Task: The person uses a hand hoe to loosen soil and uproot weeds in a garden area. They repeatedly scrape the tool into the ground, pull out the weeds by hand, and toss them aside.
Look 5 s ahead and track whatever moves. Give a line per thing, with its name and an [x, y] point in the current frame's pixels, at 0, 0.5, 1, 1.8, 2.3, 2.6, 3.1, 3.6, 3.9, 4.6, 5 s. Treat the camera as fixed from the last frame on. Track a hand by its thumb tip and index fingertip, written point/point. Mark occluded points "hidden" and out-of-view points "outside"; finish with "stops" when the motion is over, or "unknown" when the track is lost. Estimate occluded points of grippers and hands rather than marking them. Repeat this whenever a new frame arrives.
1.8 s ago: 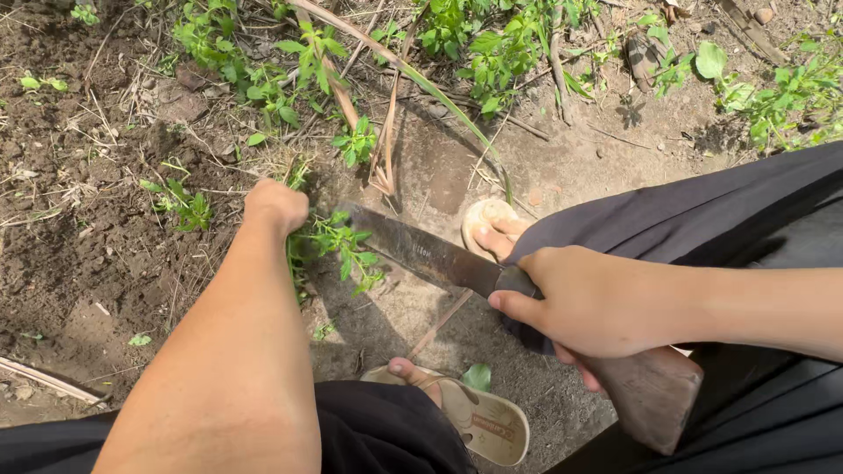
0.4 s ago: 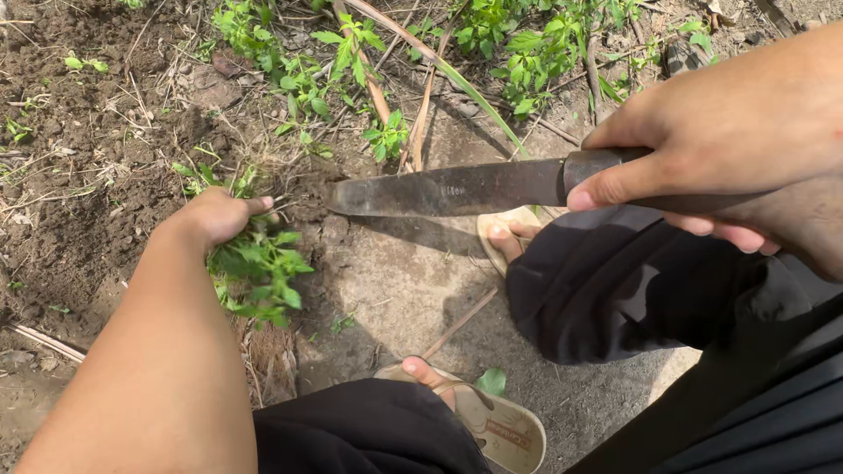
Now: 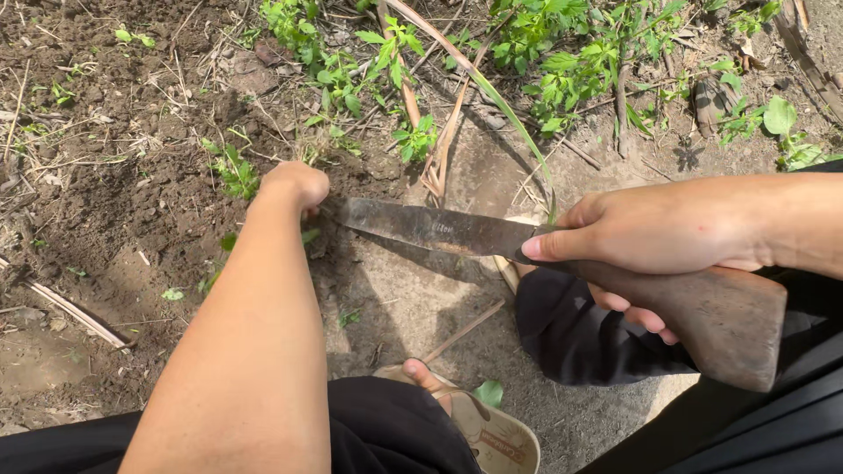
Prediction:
machete with wooden handle: [533, 245] [516, 296] [518, 247] [527, 161] [469, 109] [421, 99] [433, 94] [440, 166] outside hidden hidden
bunch of long leafy weeds with roots: [270, 226] [281, 211] [301, 257] [199, 192] [200, 198] [209, 245] [222, 250] [229, 204] [32, 103] hidden hidden
left hand: [314, 189]/[313, 206] [305, 189]/[285, 190] [291, 189]/[284, 204] [182, 92]/[168, 115] [223, 154]/[210, 155] [243, 160]/[231, 160] [237, 159]/[237, 160] [238, 120]/[245, 125] [113, 87]/[133, 108] unknown
right hand: [531, 245]/[566, 275] [507, 290]/[548, 299] [504, 250]/[536, 275] [534, 184]/[582, 161] [454, 127]/[506, 120] [421, 119]/[492, 111] [445, 89]/[514, 97] [453, 189]/[486, 168] outside unknown

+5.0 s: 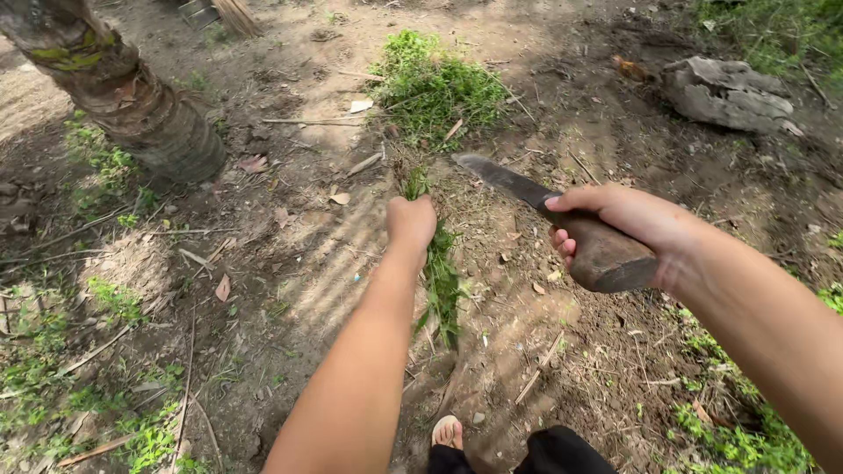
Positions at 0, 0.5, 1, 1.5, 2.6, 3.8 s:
machete with wooden handle: [551, 205] [491, 9] outside outside outside [772, 252]
bunch of long leafy weeds with roots: [437, 257] [419, 65] outside outside hidden hidden
left hand: [427, 197]/[424, 208] [395, 43]/[401, 56] [424, 9]/[420, 21] outside outside [648, 149]/[654, 138]
right hand: [551, 202]/[561, 214] [484, 8]/[490, 17] outside outside outside [779, 254]/[761, 286]

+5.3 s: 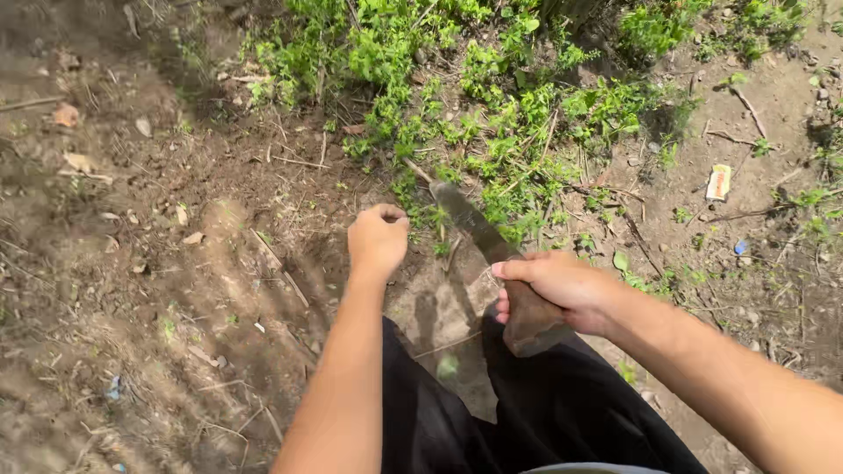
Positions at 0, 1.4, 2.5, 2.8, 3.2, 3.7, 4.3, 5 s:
machete with wooden handle: [498, 257] [517, 225] [521, 239] [515, 241] [496, 247] [494, 256] [478, 260] [484, 247]
handful of green weeds and dry twigs: hidden [416, 207] [410, 217] [414, 210] [411, 195] [412, 199] [411, 202] [392, 216]
left hand: [402, 221]/[400, 216] [436, 214]/[429, 216] [407, 207]/[411, 208] [410, 195]/[408, 193] [418, 209]/[415, 208] [416, 211]/[410, 208] [415, 212]/[409, 209] [388, 210]/[390, 218]
right hand: [495, 269]/[497, 282] [518, 228]/[531, 231] [518, 245]/[528, 244] [514, 245]/[525, 249] [496, 246]/[510, 259] [495, 264]/[505, 260] [472, 260]/[483, 272] [481, 251]/[494, 260]

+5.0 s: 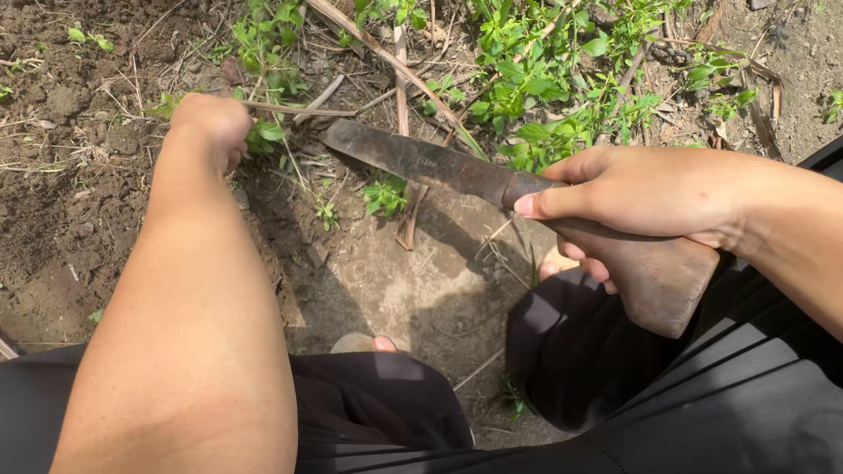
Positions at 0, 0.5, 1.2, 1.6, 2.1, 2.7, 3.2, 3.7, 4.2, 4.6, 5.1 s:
machete with wooden handle: [516, 191] [518, 176] [436, 186] [435, 212] [495, 164] [433, 205] [485, 143] [429, 126] [417, 177] [460, 146] [433, 197]
handful of green weeds and dry twigs: [253, 126] outside [294, 31] [290, 20] [271, 15] [275, 32] outside outside [257, 12] [255, 17] [249, 26]
left hand: [237, 108]/[246, 129] [303, 48]/[286, 30] [303, 79]/[300, 75] [291, 85]/[288, 74] [258, 52]/[251, 58] [261, 81]/[249, 73] [302, 15]/[285, 3] [283, 28]/[268, 25] [265, 55]/[261, 45] [260, 60]/[247, 50] [271, 72]/[258, 63]
right hand: [509, 206]/[546, 235] [531, 178]/[567, 220] [415, 183]/[454, 234] [428, 236]/[472, 249] [477, 179]/[511, 201] [433, 231]/[462, 227] [473, 167]/[523, 188] [410, 118]/[436, 174] [417, 196]/[448, 183] [428, 144]/[471, 192] [428, 212]/[460, 219]

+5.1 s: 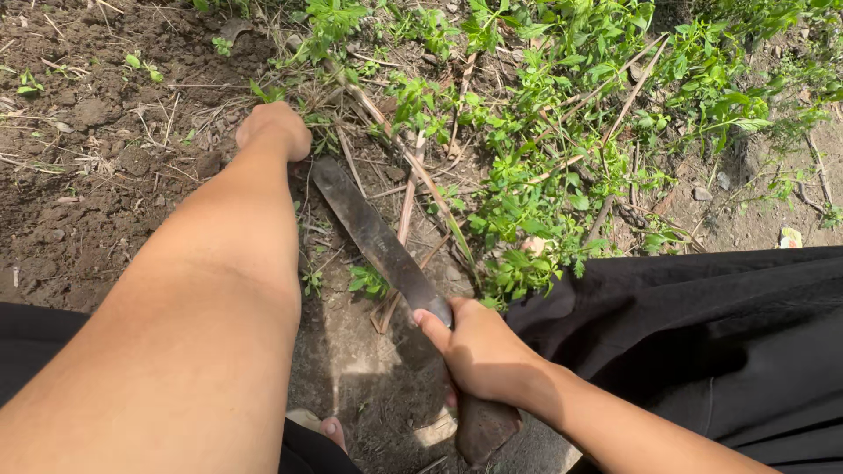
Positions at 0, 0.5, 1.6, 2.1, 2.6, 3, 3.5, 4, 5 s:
machete with wooden handle: [421, 300] [439, 264] [418, 275] [487, 252] [462, 254] [466, 227] [466, 198] [449, 19] outside
handful of green weeds and dry twigs: [287, 100] [290, 107] [194, 100] [325, 48] [337, 58] [332, 42] outside outside outside
left hand: [294, 141]/[284, 130] [293, 143]/[281, 129] [185, 107]/[175, 117] [321, 81]/[309, 74] [321, 80]/[322, 79] [325, 71]/[320, 60] [200, 14]/[188, 14] outside [253, 4]/[257, 10]
right hand: [415, 315]/[441, 325] [436, 269]/[436, 294] [407, 275]/[436, 313] [477, 251]/[499, 291] [441, 259]/[476, 300] [454, 224]/[477, 262] [443, 190]/[482, 243] [432, 1]/[447, 28] outside/[444, 28]

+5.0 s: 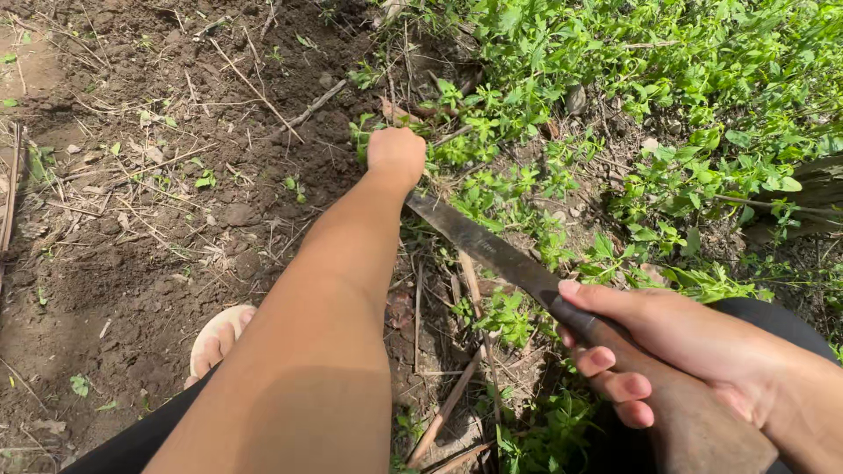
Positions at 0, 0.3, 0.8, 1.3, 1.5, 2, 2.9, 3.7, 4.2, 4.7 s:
machete with wooden handle: [566, 305] [512, 317] [558, 309] [482, 287] [479, 287] [620, 370] [586, 331] [555, 331] [534, 350] [556, 352]
handful of green weeds and dry twigs: [411, 132] [419, 136] [390, 125] [403, 138] [396, 125] [414, 101] [453, 150] [450, 158] [456, 169] [385, 126]
left hand: [404, 159]/[405, 161] [401, 141]/[401, 138] [369, 142]/[371, 117] [378, 149]/[375, 141] [374, 138]/[365, 119] [400, 102]/[398, 101] [441, 175]/[437, 176] [435, 172]/[432, 170] [436, 180]/[433, 171] [362, 129]/[353, 132]
right hand: [563, 292]/[573, 338] [495, 330]/[528, 349] [548, 296]/[570, 340] [474, 283]/[487, 319] [467, 301]/[494, 298] [610, 352]/[625, 409] [586, 312]/[594, 358] [557, 309]/[559, 348] [522, 350]/[541, 382] [554, 332]/[563, 372]

